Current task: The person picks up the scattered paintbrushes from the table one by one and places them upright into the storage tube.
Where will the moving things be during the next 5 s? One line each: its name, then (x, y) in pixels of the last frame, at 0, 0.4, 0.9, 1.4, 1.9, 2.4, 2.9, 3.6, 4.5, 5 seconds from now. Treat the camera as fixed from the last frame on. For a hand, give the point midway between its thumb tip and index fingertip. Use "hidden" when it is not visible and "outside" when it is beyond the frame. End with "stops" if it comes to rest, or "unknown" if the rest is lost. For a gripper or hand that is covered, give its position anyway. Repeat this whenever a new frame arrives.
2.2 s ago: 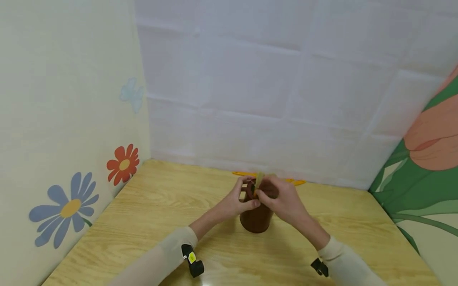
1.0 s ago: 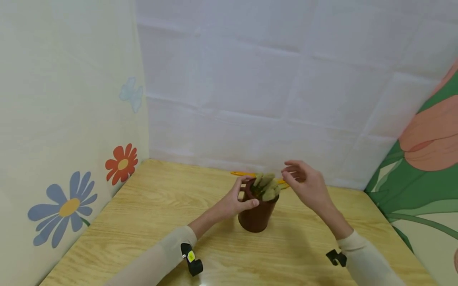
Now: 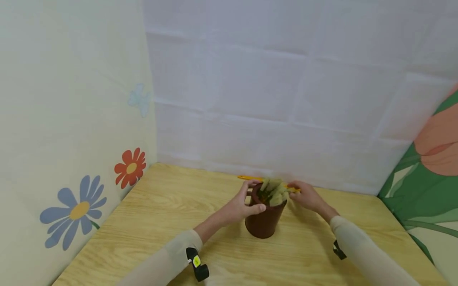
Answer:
orange-handled paintbrush: (293, 191) (295, 192) (295, 198) (299, 194) (296, 185) (294, 177) (279, 177) (272, 193) (269, 196) (270, 197)
right hand: (281, 190) (285, 194) (284, 198) (286, 196) (284, 185) (288, 170) (278, 174) (267, 189) (269, 191) (279, 175)

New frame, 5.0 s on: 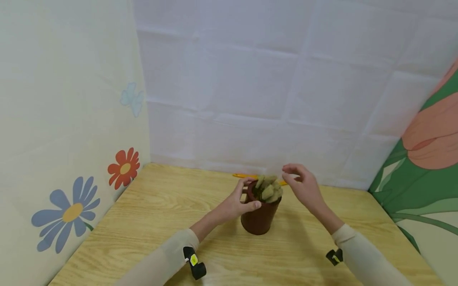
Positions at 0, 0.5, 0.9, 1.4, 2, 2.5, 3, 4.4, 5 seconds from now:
orange-handled paintbrush: (283, 184) (283, 184) (284, 184) (284, 184) (285, 184) (288, 169) (296, 154) (268, 191) (263, 194)
right hand: (274, 172) (271, 179) (265, 187) (269, 194) (272, 183) (278, 165) (289, 149) (262, 190) (263, 188)

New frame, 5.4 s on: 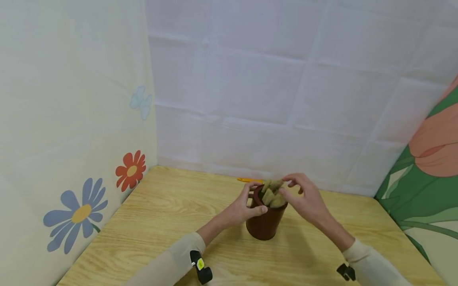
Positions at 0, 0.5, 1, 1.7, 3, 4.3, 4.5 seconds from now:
orange-handled paintbrush: (257, 181) (257, 181) (257, 181) (262, 182) (257, 186) (277, 172) (277, 178)
left hand: (256, 194) (255, 194) (260, 192) (257, 176) (247, 186) (271, 169) (271, 176)
right hand: (273, 185) (270, 197) (275, 200) (282, 204) stops

